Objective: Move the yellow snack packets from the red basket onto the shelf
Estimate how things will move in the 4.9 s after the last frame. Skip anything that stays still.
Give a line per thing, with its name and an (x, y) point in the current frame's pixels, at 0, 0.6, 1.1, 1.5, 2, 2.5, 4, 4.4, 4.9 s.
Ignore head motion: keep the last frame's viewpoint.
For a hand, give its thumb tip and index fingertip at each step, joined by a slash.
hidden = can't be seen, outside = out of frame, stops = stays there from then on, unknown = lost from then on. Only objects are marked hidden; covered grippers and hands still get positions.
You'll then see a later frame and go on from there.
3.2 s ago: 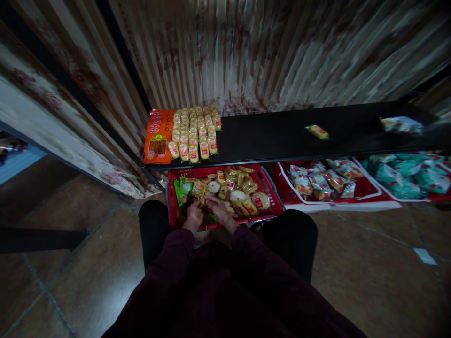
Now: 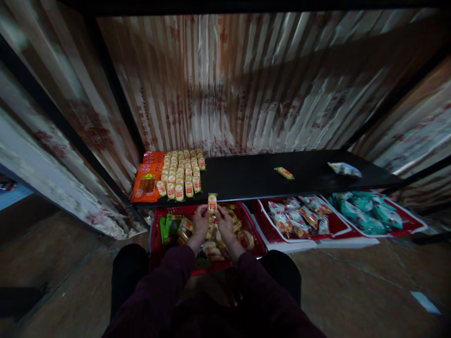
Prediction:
yellow snack packet with red label: (212, 203) (214, 189) (213, 179) (210, 172) (206, 169) stops
left hand: (210, 212)/(209, 208) (212, 200)/(211, 193) (212, 191)/(213, 184) (211, 181)/(211, 175) (211, 176)/(210, 172) (209, 175)/(209, 171) (209, 172)/(207, 169) (210, 173)/(207, 169) (214, 182)/(213, 178)
right hand: (214, 211)/(212, 205) (217, 195)/(216, 192) (215, 183)/(215, 182) (213, 175)/(212, 174) (209, 173)/(208, 171) (209, 175)/(206, 172) unknown

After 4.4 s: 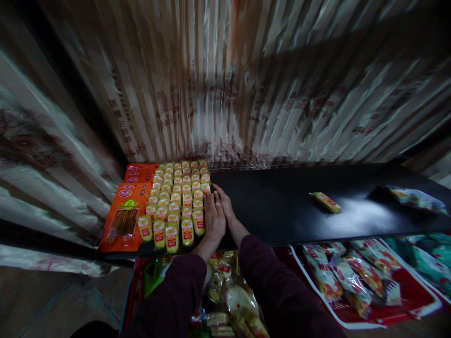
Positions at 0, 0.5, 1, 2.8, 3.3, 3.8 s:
round pale cake in clear wrapper: hidden hidden hidden (206, 307) (199, 310) (194, 314)
left hand: (217, 204)/(213, 195) (225, 225)/(223, 212) (212, 316)/(219, 303) (196, 327)/(196, 310) (193, 325)/(193, 314) (191, 328)/(193, 321)
right hand: (215, 192)/(212, 186) (224, 211)/(219, 208) (217, 302)/(209, 291) (210, 300)/(211, 294) (208, 307)/(207, 301) (205, 311)/(202, 306)

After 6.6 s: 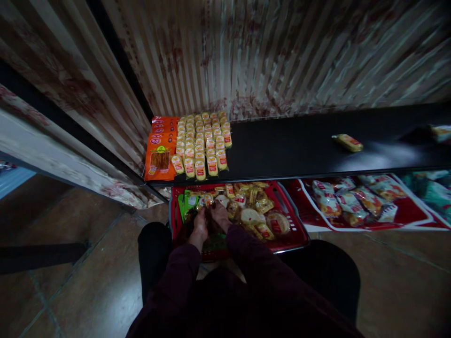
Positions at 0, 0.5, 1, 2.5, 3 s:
yellow snack packet with red label: (207, 201) (218, 204) (220, 212) (221, 220) (219, 221)
left hand: (205, 209)/(208, 208) (218, 212)/(214, 203) (222, 218)/(217, 205) (223, 222)/(220, 216) (216, 221)/(216, 215)

